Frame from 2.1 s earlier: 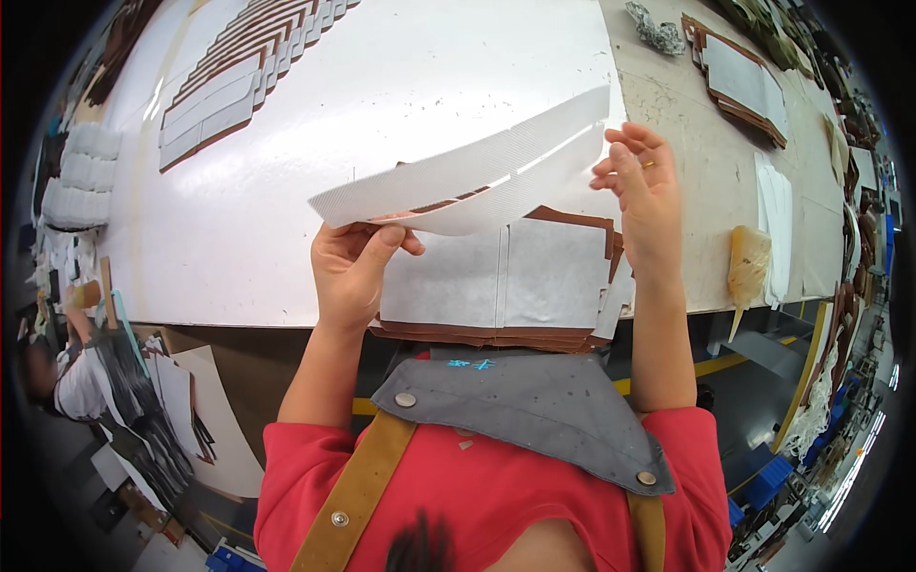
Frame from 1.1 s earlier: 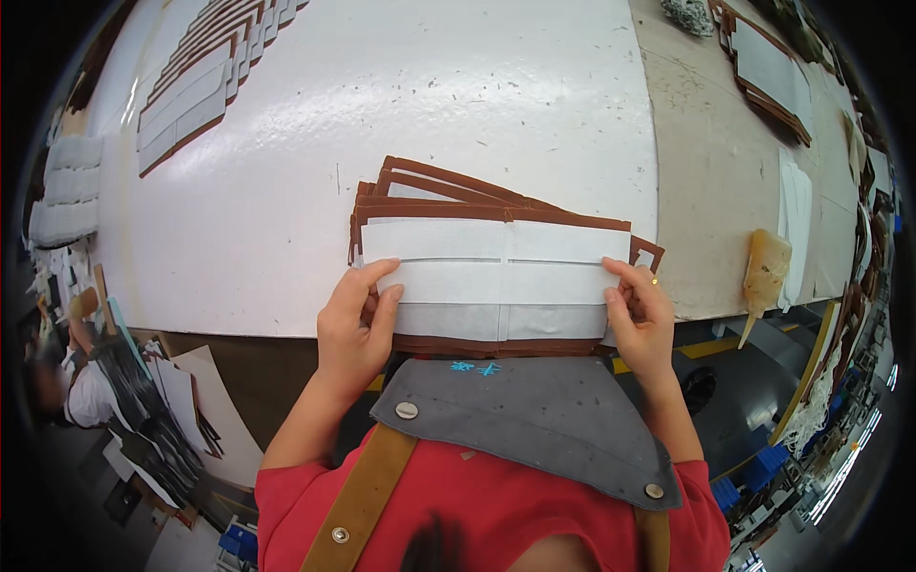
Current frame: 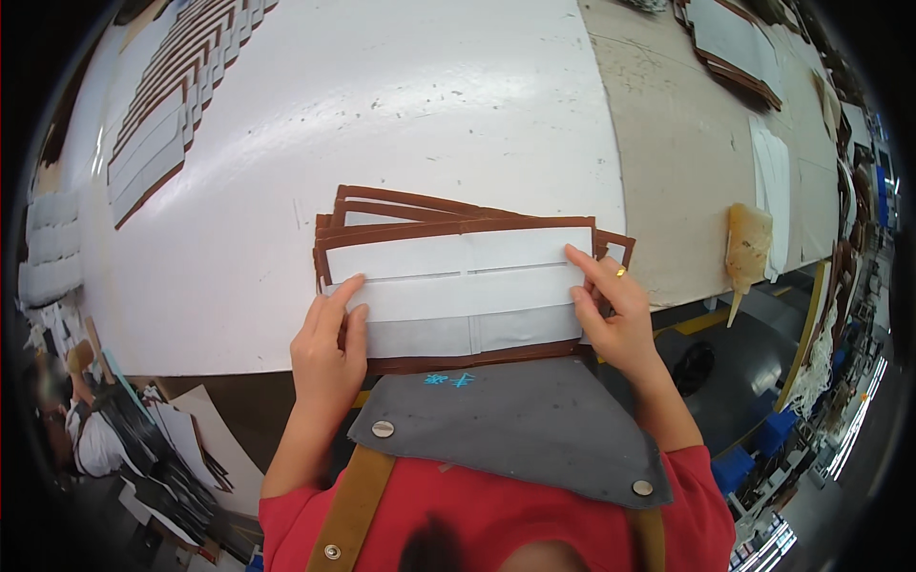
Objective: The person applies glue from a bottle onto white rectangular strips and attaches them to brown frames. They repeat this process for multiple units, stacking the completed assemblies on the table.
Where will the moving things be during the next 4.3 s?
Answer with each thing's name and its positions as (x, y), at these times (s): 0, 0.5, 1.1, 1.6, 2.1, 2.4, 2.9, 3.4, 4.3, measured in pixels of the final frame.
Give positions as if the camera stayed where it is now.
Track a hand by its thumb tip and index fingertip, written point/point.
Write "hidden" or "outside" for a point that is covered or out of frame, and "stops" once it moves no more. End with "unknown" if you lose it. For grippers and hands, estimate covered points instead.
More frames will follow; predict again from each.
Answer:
white slotted strip: (465, 273) (462, 274) (466, 271) (472, 273) (459, 273) (464, 270) (466, 272) (223, 224) (142, 161)
brown-edged panel with grey lining: (468, 289) (468, 289) (468, 289) (471, 289) (466, 288) (473, 286) (467, 286) (249, 229) (157, 166)
left hand: (359, 310)/(360, 279) (359, 310)/(358, 284) (445, 306)/(463, 278) (446, 309)/(466, 281) (421, 308)/(440, 273) (390, 311)/(381, 266) (326, 274)/(302, 234) (167, 240)/(153, 221) (121, 185)/(105, 184)
right hand: (578, 291)/(569, 251) (590, 276)/(580, 242) (498, 231)/(496, 223) (499, 237)/(496, 232) (492, 227)/(501, 220) (489, 229)/(499, 216) (495, 218)/(501, 213) (363, 151)/(373, 145) (196, 103)/(201, 70)

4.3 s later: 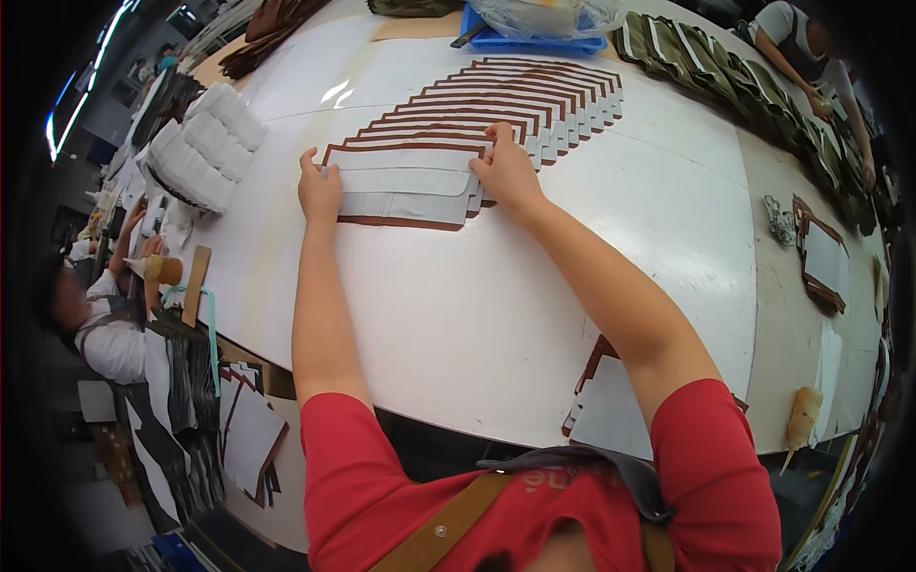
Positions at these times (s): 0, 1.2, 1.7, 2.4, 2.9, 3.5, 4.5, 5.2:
brown-edged panel with grey lining: (402, 184) (379, 179) stops
amber glue squeeze bottle: (803, 418) (803, 418) (803, 418) (803, 418) (807, 413) (835, 412) (845, 431) (845, 431)
white slotted strip: hidden hidden (815, 377) (761, 366) (753, 363) (747, 373) (753, 378) (753, 378)
white slotted strip: hidden hidden hidden hidden hidden hidden (798, 364) (776, 381)
left hand: (332, 167)/(313, 151) (449, 121)/(450, 101) (607, 342)/(610, 314) (674, 329)/(686, 310) (739, 394)/(749, 381) (729, 404)/(740, 392) (792, 371)/(785, 344) (772, 366)/(779, 340)
right hand: (475, 162)/(490, 136) (812, 384)/(819, 375) (818, 378)/(820, 376) (761, 367)/(762, 358) (789, 410)/(814, 387) (827, 393)/(845, 382) (798, 378)/(795, 373) (813, 383)/(811, 383)

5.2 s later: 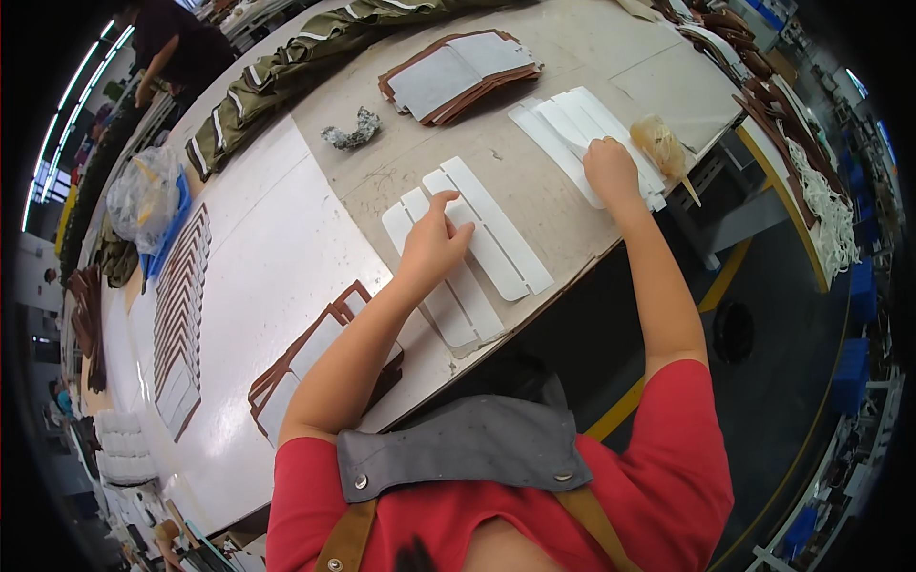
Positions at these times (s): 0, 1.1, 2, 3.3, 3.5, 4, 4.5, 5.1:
amber glue squeeze bottle: (660, 149) (660, 149) (662, 138) (423, 137) (429, 149) (471, 202) (480, 142) (446, 148)
white slotted strip: (590, 143) (559, 159) (520, 203) stops
left hand: (468, 228)/(456, 198) (522, 241)/(524, 221) (424, 279)/(418, 263) stops
right hand: (593, 156)/(595, 157) (571, 179)/(573, 170) (651, 135)/(673, 130) (420, 125)/(430, 123) (427, 136)/(437, 135) (468, 193)/(479, 180) (485, 131)/(479, 130) (445, 135)/(453, 133)

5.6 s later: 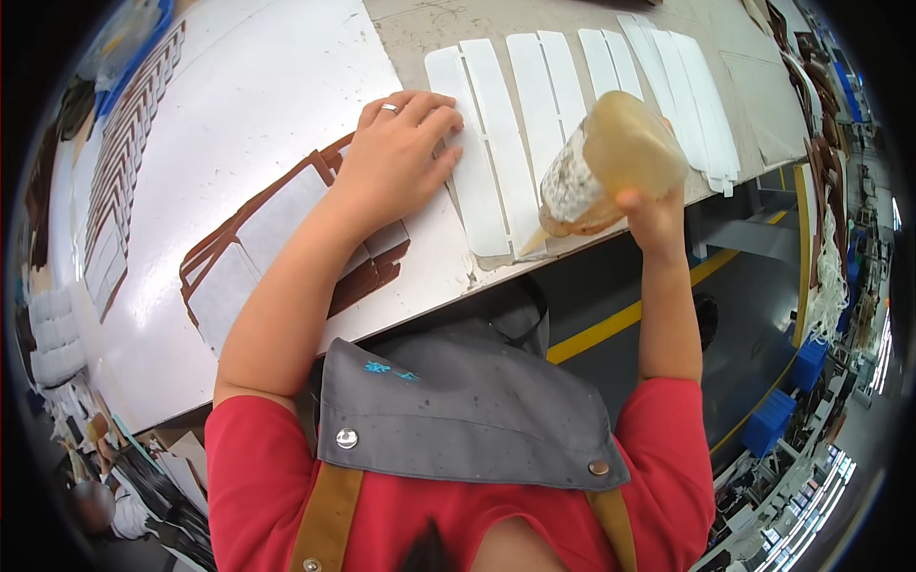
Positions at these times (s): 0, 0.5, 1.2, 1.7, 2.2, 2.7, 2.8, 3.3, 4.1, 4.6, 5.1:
amber glue squeeze bottle: (608, 166) (669, 101) outside (622, 96) (672, 79) (619, 6) (625, 13) (651, 100) (631, 10) (659, 107) (708, 201)
left hand: (447, 148)/(451, 127) (450, 149)/(454, 129) (450, 152)/(455, 129) (448, 149)/(455, 122) (445, 153)/(447, 127) (523, 173)/(524, 147) (524, 173)/(524, 149) (515, 159)/(524, 145) (514, 160)/(523, 148) (514, 154)/(524, 143) (513, 150)/(522, 142)
right hand: (607, 196)/(618, 113) (680, 133)/(691, 69) outside (639, 86)/(625, 75) (712, 79)/(661, 60) outside outside (663, 92)/(647, 85) outside (674, 106)/(658, 90) (685, 241)/(735, 154)

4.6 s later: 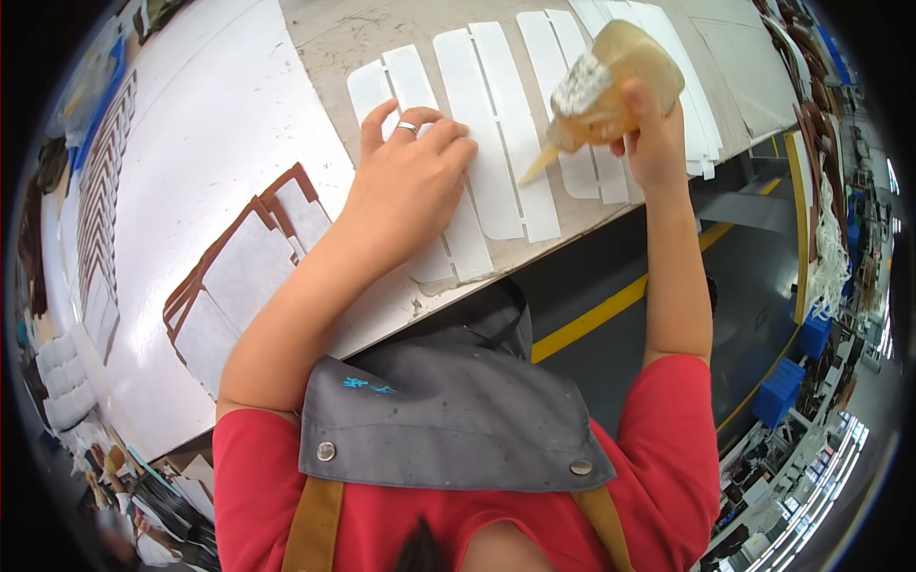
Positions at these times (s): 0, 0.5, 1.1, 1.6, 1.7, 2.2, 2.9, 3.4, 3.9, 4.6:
amber glue squeeze bottle: (613, 89) (673, 196) outside (616, 25) (623, 44) (643, 138) (632, 2) (669, 69) (715, 88) (656, 21)
left hand: (453, 165)/(463, 151) (450, 162)/(461, 151) (450, 169)/(462, 155) (450, 168)/(466, 153) (450, 167)/(468, 152) (449, 166)/(461, 151) (530, 149)/(539, 132) (528, 143)/(539, 129) (546, 155)/(541, 128) (548, 163)/(542, 134)
right hand: (627, 87)/(613, 69) (644, 247)/(706, 135) outside (621, 9)/(615, 13) (639, 31)/(630, 30) (686, 122)/(649, 99) outside (685, 63)/(671, 59) (735, 92)/(715, 75) (666, 9)/(658, 10)

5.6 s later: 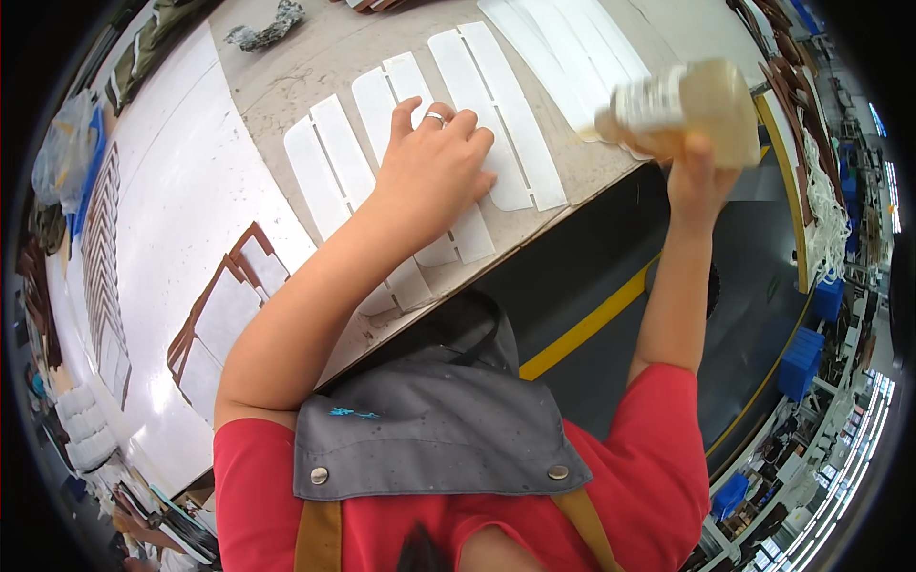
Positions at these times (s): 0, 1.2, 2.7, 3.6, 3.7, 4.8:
amber glue squeeze bottle: (680, 116) (618, 46) (591, 118) (595, 126) stops
white slotted strip: (351, 203) (351, 203) (360, 198) (296, 183) (234, 203) (236, 352)
left hand: (480, 173)/(469, 148) (480, 174)/(478, 143) (382, 297)/(379, 289) (288, 263)/(287, 253) (226, 273)/(223, 264) (232, 420)/(221, 419)
right hand: (666, 129)/(698, 86) (625, 35)/(627, 32) (564, 124)/(576, 81) (455, 176)/(453, 136) (422, 178)/(425, 132) (290, 298)/(267, 259)

